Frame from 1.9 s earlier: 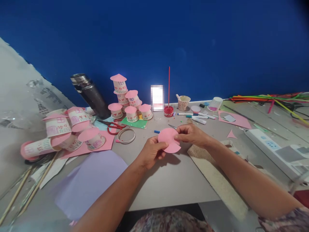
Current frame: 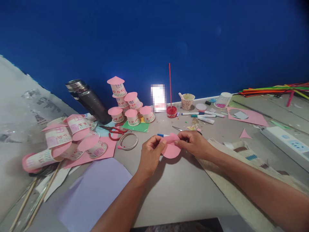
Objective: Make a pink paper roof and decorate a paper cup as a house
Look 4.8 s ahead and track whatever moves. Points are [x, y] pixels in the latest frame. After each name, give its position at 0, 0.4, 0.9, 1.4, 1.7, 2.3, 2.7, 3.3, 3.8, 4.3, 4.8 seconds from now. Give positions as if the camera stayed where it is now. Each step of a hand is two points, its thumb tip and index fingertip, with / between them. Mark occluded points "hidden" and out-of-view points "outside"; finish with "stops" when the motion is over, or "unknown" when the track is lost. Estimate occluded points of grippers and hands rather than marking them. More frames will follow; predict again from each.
pink paper circle: [171, 146] [173, 151] [176, 157] [175, 158] [175, 158] [176, 160] [173, 156] [173, 157] [171, 154] [170, 147] [170, 150]
left hand: [167, 141]/[166, 145] [170, 145]/[168, 151] [173, 148]/[170, 155] [173, 149]/[170, 156] [173, 150]/[170, 157] [174, 151]/[171, 157] [171, 149]/[167, 155] [171, 149]/[168, 155] [173, 151]/[170, 151] [167, 142]/[163, 147] [168, 148]/[167, 149]
right hand: [174, 142]/[179, 146] [175, 145]/[176, 149] [176, 149]/[181, 154] [175, 151]/[180, 155] [176, 153]/[181, 156] [177, 154]/[181, 157] [178, 153]/[180, 155] [178, 154]/[180, 156] [177, 149]/[179, 152] [177, 141]/[181, 145] [211, 111]/[212, 115]

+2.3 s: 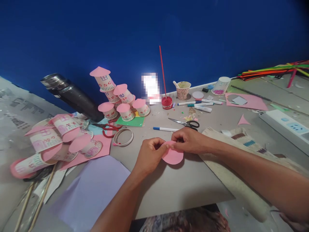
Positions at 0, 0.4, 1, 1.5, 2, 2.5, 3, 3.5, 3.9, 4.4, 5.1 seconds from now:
pink paper circle: [172, 153] [170, 149] [169, 150] [168, 147] [166, 140] [166, 144] [165, 141] [159, 136] [159, 140] [163, 141] [163, 141]
white glue tube: [204, 109] [204, 109] [204, 109] [204, 109] [204, 109] [204, 109] [201, 107] [175, 129] [171, 132] stops
left hand: [170, 144]/[168, 150] [167, 142]/[164, 148] [167, 143]/[164, 149] [170, 145]/[166, 144] [162, 136]/[159, 141] [164, 142]/[163, 142] [161, 139]/[162, 139] [157, 135]/[157, 135] [162, 136]/[156, 130] [162, 135]/[167, 129] [159, 133]/[165, 129]
right hand: [173, 147]/[177, 149] [175, 146]/[177, 148] [175, 147]/[176, 149] [173, 142]/[176, 145] [173, 133]/[178, 137] [209, 99]/[209, 103] [204, 108]/[206, 108] [176, 132]/[180, 131] [169, 134]/[174, 132] stops

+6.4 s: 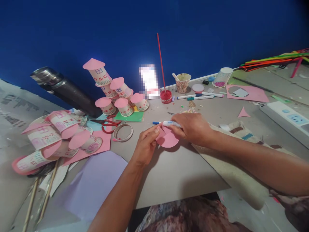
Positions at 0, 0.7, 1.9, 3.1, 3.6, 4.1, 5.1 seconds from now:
pink paper circle: [167, 137] [165, 132] [164, 130] [165, 132] [164, 136] [161, 135] [158, 132]
white glue tube: [172, 124] [176, 118] [175, 112] [176, 121] [176, 123] [172, 130] [170, 129]
left hand: [162, 128]/[167, 127] [164, 134]/[163, 125] [168, 134]/[162, 129] [160, 132]/[166, 132] [159, 136]/[166, 136] [161, 135]/[166, 135] [159, 133]/[160, 131]
right hand: [168, 125]/[174, 125] [175, 118]/[175, 119] [175, 111]/[172, 110] [175, 118]/[176, 122] [176, 121]/[175, 124] [171, 129]/[169, 131] [170, 128]/[166, 130]

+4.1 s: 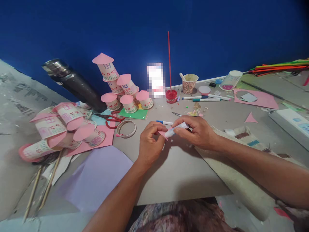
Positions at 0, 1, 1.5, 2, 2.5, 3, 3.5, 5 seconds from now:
pink paper circle: [164, 134] [162, 131] [162, 130] [163, 132] [165, 133] [166, 130] [166, 125] [170, 130]
white glue tube: [176, 130] [174, 128] [179, 124] [176, 128] [176, 129] [179, 125] [189, 103] hidden
left hand: [164, 134]/[170, 134] [162, 132]/[164, 130] [162, 129]/[163, 128] [163, 131]/[166, 132] [162, 131]/[166, 133] [162, 130]/[163, 131] [161, 126]/[158, 126] [165, 130]/[158, 120]
right hand: [175, 129]/[173, 130] [174, 127]/[170, 129] [180, 122]/[178, 126] [174, 127]/[173, 127] [174, 128]/[173, 129] [178, 123]/[177, 125] [191, 100]/[189, 101] [175, 121]/[176, 126]

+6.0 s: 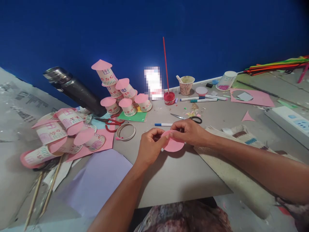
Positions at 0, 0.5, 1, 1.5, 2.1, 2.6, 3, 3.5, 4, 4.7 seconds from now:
pink paper circle: [173, 142] [173, 143] [173, 139] [173, 142] [171, 143] [172, 142] [174, 144] [174, 144] [167, 138] [168, 139]
left hand: [172, 135]/[168, 138] [170, 136]/[166, 143] [163, 135]/[163, 143] [171, 135]/[168, 137] [169, 135]/[165, 143] [171, 136]/[167, 141] [173, 137]/[169, 144] [169, 136]/[167, 144] [166, 135]/[159, 145] [167, 132]/[170, 140]
right hand: [170, 135]/[174, 139] [171, 136]/[173, 140] [173, 134]/[175, 136] [172, 134]/[174, 138] [174, 136]/[174, 139] [174, 134]/[175, 138] [174, 134]/[176, 139] [172, 135]/[174, 140] [171, 128]/[178, 135] [171, 135]/[179, 139]

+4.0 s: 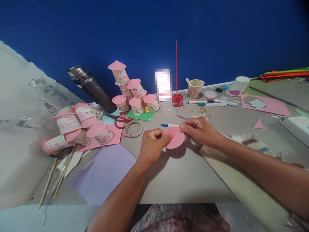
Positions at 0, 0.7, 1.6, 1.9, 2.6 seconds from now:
pink paper circle: [174, 137] [175, 139] [167, 126] [172, 130] [160, 125]
left hand: [172, 135]/[165, 144] [174, 132]/[176, 140] [165, 128]/[156, 117] [173, 131]/[165, 120] [158, 121]/[154, 119]
right hand: [178, 128]/[185, 136] [177, 135]/[185, 141] [183, 124]/[182, 127] [175, 133]/[183, 137] [178, 136]/[178, 133]

